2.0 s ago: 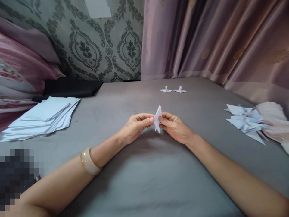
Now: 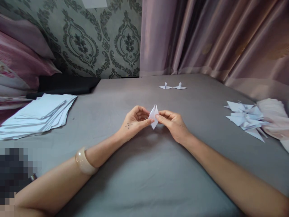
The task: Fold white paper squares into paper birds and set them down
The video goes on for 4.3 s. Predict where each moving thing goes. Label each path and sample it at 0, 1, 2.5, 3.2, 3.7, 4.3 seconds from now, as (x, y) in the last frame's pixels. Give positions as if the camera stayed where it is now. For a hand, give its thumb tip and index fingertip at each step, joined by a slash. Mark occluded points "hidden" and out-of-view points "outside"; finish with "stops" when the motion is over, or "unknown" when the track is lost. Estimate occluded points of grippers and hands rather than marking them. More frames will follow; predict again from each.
folded white paper bird: (154, 117) (153, 118) (152, 116) (153, 121) (153, 125) (152, 121)
left hand: (155, 121)/(148, 114) (153, 118)/(152, 113) (152, 117)/(150, 119) (156, 120)/(153, 123) (157, 123)/(153, 125) (153, 118)/(153, 121)
right hand: (155, 116)/(154, 116) (153, 119)/(153, 118) (152, 118)/(153, 117) (155, 118)/(159, 122) (158, 115)/(160, 120) (153, 119)/(154, 124)

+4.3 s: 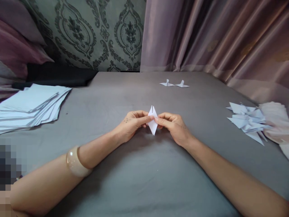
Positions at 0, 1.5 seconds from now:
left hand: (155, 117)/(154, 120) (143, 123)/(147, 121)

